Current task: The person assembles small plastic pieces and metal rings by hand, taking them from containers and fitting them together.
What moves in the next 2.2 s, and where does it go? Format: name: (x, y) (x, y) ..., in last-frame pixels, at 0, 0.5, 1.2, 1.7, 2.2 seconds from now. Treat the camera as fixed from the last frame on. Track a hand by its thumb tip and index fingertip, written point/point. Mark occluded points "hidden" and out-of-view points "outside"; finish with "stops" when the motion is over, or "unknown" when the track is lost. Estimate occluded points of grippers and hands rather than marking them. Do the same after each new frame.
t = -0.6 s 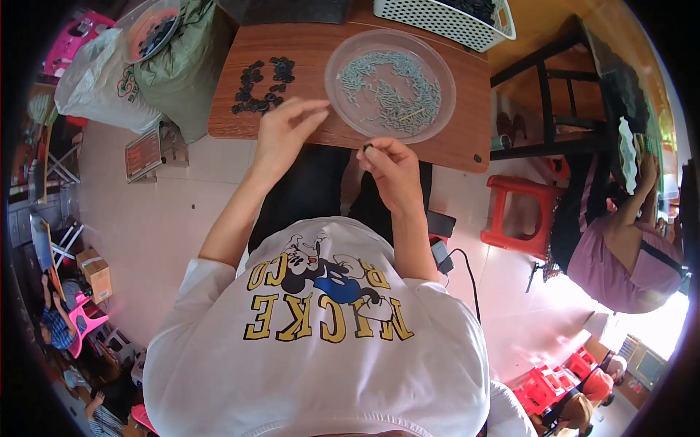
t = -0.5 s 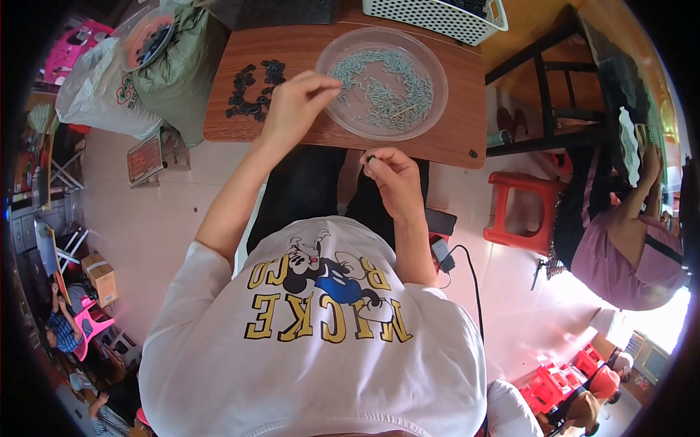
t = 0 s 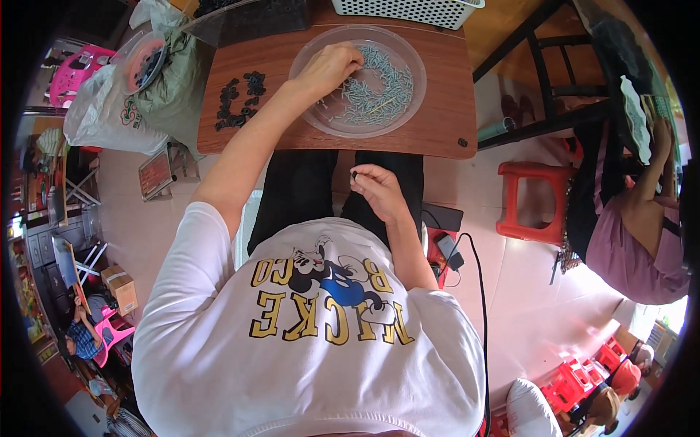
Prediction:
small black plastic piece: (354, 175) (354, 175) (333, 121) (315, 124) (316, 129)
small metal ring: hidden hidden (312, 112) (308, 125) (310, 131)
left hand: (355, 64)/(358, 61) (357, 69)/(357, 64) (301, 113)/(308, 109) (296, 125)/(297, 117) (299, 133)/(302, 125)
right hand: (357, 177)/(353, 171) (357, 177)/(353, 170) (337, 128)/(338, 118) (318, 132)/(319, 122) (316, 137)/(318, 132)

